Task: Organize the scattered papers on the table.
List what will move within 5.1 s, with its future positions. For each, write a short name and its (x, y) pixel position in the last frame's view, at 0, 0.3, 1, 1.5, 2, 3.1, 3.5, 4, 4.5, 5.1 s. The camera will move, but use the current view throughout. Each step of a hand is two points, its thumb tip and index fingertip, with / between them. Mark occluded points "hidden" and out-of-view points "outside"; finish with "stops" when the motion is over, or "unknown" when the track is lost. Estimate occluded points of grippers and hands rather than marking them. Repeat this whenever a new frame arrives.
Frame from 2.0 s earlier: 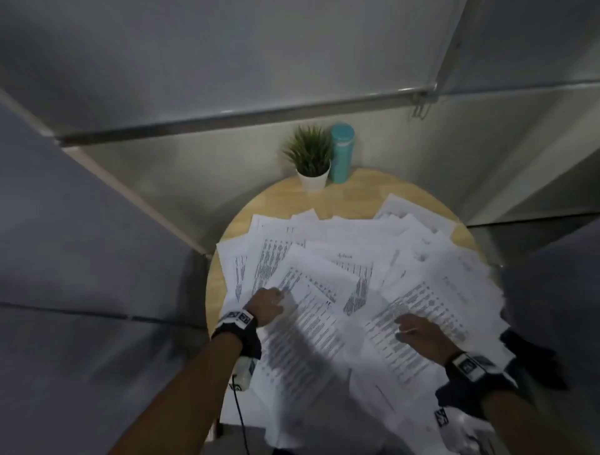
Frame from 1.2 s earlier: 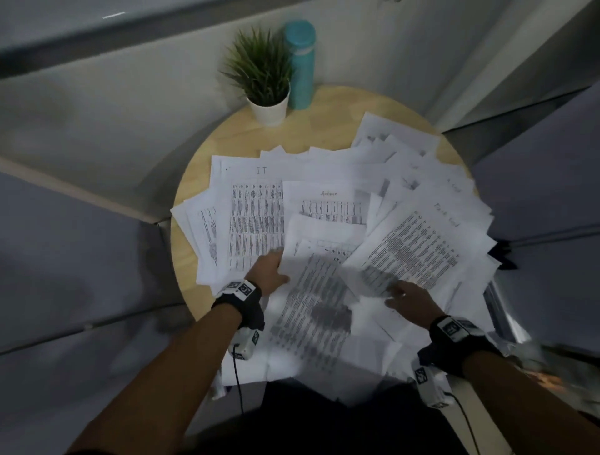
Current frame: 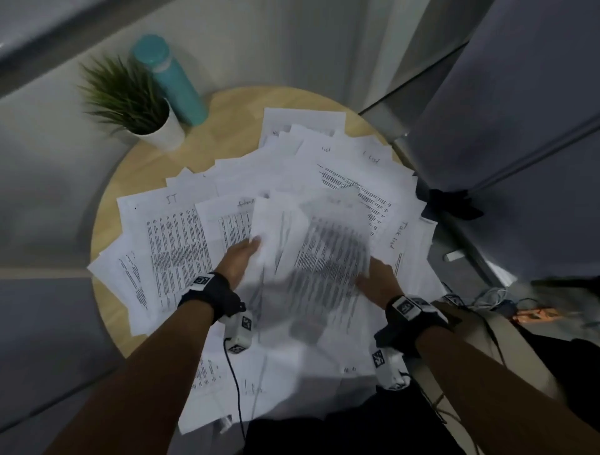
stack of printed papers: (305, 272) (326, 280) (328, 196) (305, 179) (312, 170) (199, 280) (187, 280) (237, 281) (134, 292) (162, 297)
Task List sheets: (326, 267) (335, 280) (343, 200) (311, 198) (315, 174) (195, 281) (183, 282) hidden hidden hidden
Admin printed sheet: hidden hidden hidden hidden hidden (254, 263) (283, 234) (238, 281) (131, 291) (161, 295)
IT printed sheet: (175, 253) (175, 253) (175, 253) (175, 253) (175, 253) (175, 253) (175, 253) (175, 253) (175, 253) (215, 221)
left hand: (262, 239)/(258, 239) (289, 252)/(279, 236) (286, 204)/(241, 190) (275, 201)/(261, 197) (282, 197)/(273, 178) (175, 296)/(172, 299) (159, 295)/(154, 288) (213, 273)/(205, 278) (110, 301)/(108, 297) (133, 303)/(125, 302)
right hand: (360, 277)/(357, 270) (354, 277)/(364, 282) (357, 216)/(367, 197) (337, 201)/(353, 170) (327, 199)/(339, 175) (263, 260)/(279, 263) (315, 234)/(321, 237) (274, 281)/(277, 276) (256, 258)/(263, 243) (243, 241)/(252, 237)

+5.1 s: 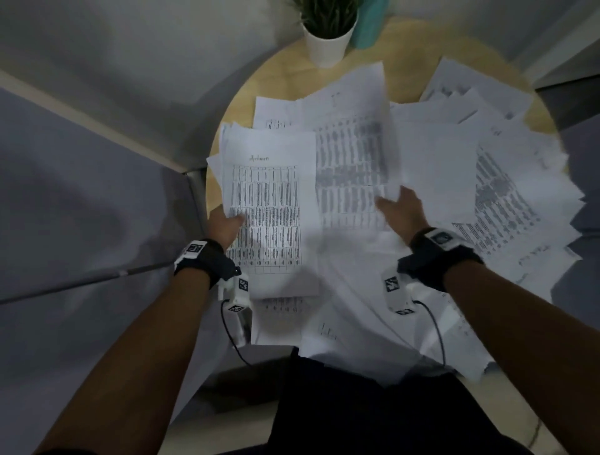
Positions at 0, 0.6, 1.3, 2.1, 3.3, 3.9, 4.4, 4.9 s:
stack of printed papers: (267, 218) (358, 227) (369, 234) (359, 241) (335, 239) (351, 245) (380, 250) (374, 240)
Admin printed sheet: (267, 216) (273, 199) stops
IT printed sheet: (352, 164) (377, 229) (407, 239) (402, 255) hidden hidden hidden hidden
printed table sheet: hidden (438, 248) (444, 260) (527, 309) (337, 245) (353, 250) hidden hidden
printed sheet with blank back: (436, 171) (436, 171) (436, 171) hidden (430, 191) (382, 154) (368, 258) (360, 246)
left hand: (244, 213)/(231, 209) (337, 196)/(317, 208) (347, 229)/(338, 231) (333, 241)/(326, 235) (304, 220)/(304, 231) (327, 214)/(316, 221) (390, 239)/(348, 236) (371, 233)/(324, 232)
right hand: (377, 197)/(381, 195) (396, 247)/(409, 226) (446, 248)/(445, 240) (524, 285)/(496, 253) (476, 193)/(507, 180) (427, 208)/(415, 199) (429, 331)/(419, 333) (529, 208)/(543, 183)

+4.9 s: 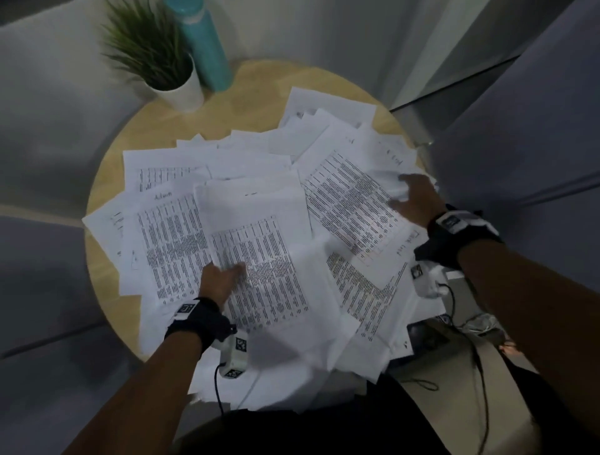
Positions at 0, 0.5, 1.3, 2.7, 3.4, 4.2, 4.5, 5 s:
stack of printed papers: (262, 263) (264, 266) (267, 267) (286, 261) (308, 254) (307, 253) (298, 249) (303, 249)
printed sheet with blank back: (262, 270) (263, 270) (265, 271) (283, 264) hidden hidden hidden hidden
Task List printed sheet: (352, 205) (360, 207) (380, 292) (391, 250) (319, 258) (317, 257) (305, 256) (309, 258)
few printed table sheets: (361, 296) (361, 296) (361, 296) (361, 296) (361, 296) (383, 260) (395, 250) (454, 226)
left hand: (250, 257)/(216, 265) (255, 260)/(228, 275) (251, 262)/(218, 251) (292, 235)/(263, 239) (284, 253)/(274, 258) (284, 251)/(273, 259) (284, 245)/(260, 238) (281, 246)/(255, 235)
right hand: (390, 204)/(399, 178) (396, 189)/(398, 189) (430, 310)/(427, 313) (412, 241)/(425, 235) (413, 269)/(431, 263) (407, 253)/(414, 250) (422, 255)/(429, 255) (489, 238)/(504, 244)

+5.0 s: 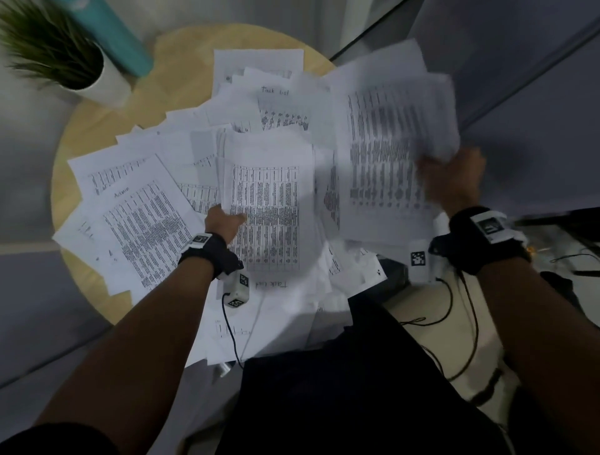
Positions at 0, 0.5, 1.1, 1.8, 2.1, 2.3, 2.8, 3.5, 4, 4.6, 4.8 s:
stack of printed papers: (267, 211) (263, 212) (259, 216) (176, 278) (180, 275) (201, 268) (212, 270) (166, 292) (180, 295) (162, 268) (190, 262)
Admin printed sheet: (148, 233) (148, 233) (148, 233) (148, 233) (148, 233) (148, 233) (148, 233) (148, 233) (148, 233) (284, 228) (307, 200)
few printed table sheets: (389, 150) (354, 141) (261, 218) (182, 276) (187, 272) (208, 266) hidden hidden hidden hidden hidden
creased printed sheet: hidden hidden hidden (267, 263) (255, 155) (208, 202) (212, 276) (165, 301) (180, 300) (164, 274) (188, 267)
left hand: (244, 213)/(219, 210) (249, 221)/(240, 220) (236, 218)/(227, 216) (154, 286)/(144, 283) (157, 283)/(148, 279) (182, 272)/(171, 272) (197, 277)/(194, 273) (129, 290)/(125, 286) (146, 291)/(141, 274) (128, 269)/(119, 261) (154, 256)/(147, 247)
right hand: (420, 152)/(440, 155) (384, 146)/(397, 134) (317, 212)/(324, 202) (284, 243)/(290, 222) (295, 179)/(309, 169) (239, 261)/(239, 255) (206, 312)/(220, 304) (240, 217)/(251, 198) (226, 225)/(246, 209) (355, 199)/(365, 188) (378, 170)/(390, 164)

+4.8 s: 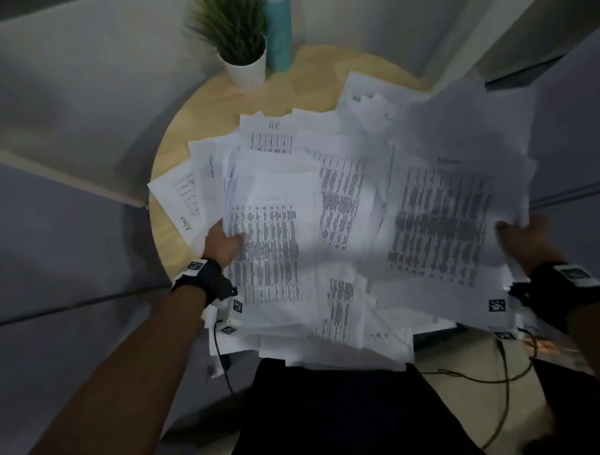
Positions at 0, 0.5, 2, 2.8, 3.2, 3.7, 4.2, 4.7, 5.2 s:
stack of printed papers: (270, 249) (304, 245) (336, 264) (329, 103) (327, 131) (335, 123) (336, 123) (334, 119) (318, 116)
Admin printed sheet: (442, 225) (455, 194) (336, 266) (320, 142) (316, 140) (325, 142) (329, 139) (328, 138) (310, 138)
creased printed sheet: (267, 253) (304, 250) hidden hidden hidden hidden hidden hidden hidden
left hand: (242, 232)/(235, 222) (279, 233)/(271, 225) (317, 244)/(301, 241) (295, 140)/(257, 119) (292, 131)/(268, 116) (298, 81)/(261, 102) (287, 61)/(277, 80) (279, 54)/(267, 69) (239, 35)/(244, 92)
right hand: (497, 219)/(504, 218) (510, 191)/(512, 188) (368, 205)/(377, 210) (374, 136)/(386, 106) (361, 133)/(372, 118) (399, 64)/(400, 100) (395, 66)/(405, 89) (382, 67)/(400, 84) (337, 118)/(363, 99)

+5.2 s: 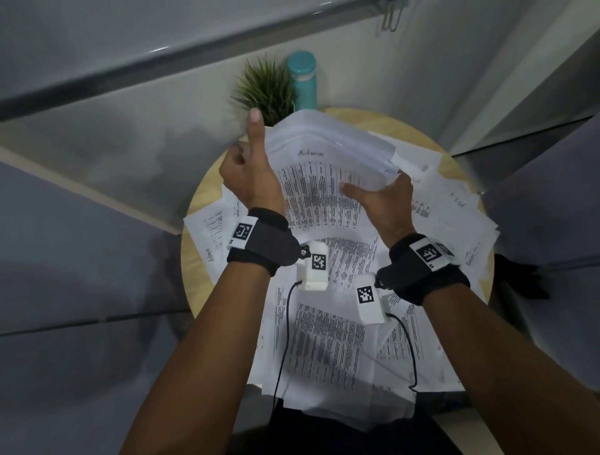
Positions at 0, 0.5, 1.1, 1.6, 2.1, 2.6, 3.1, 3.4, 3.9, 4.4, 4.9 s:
stack of printed papers: (322, 178) (319, 191) (309, 201) (244, 285) (251, 285) (270, 283) (304, 283) (307, 283) (317, 277) (321, 282) (360, 281)
Admin printed sheet: (319, 192) (319, 199) (309, 210) (244, 285) (251, 285) (270, 283) (304, 283) (307, 283) hidden hidden hidden
loose bunch of printed sheets: (345, 263) (345, 263) (345, 256) (345, 253) (366, 238) (421, 196) (402, 192) (400, 198) (395, 232) (391, 266) (360, 279)
left hand: (261, 120)/(260, 160) (248, 137)/(280, 159) (283, 213)/(275, 200) (226, 278)/(203, 279) (232, 276)/(211, 275) (248, 266)/(231, 262) (285, 268)/(262, 262) (300, 274)/(279, 272) (322, 288)/(303, 287) (322, 287)/(302, 284) (349, 293)/(325, 293)
right hand: (338, 180)/(364, 164) (343, 196)/(351, 191) (335, 176)/(347, 174) (361, 291)/(378, 292) (388, 275)/(401, 280) (440, 232)/(476, 236) (400, 239)/(427, 242) (417, 241)/(429, 238) (430, 264)/(439, 255) (425, 308)/(436, 312) (389, 314)/(401, 295)

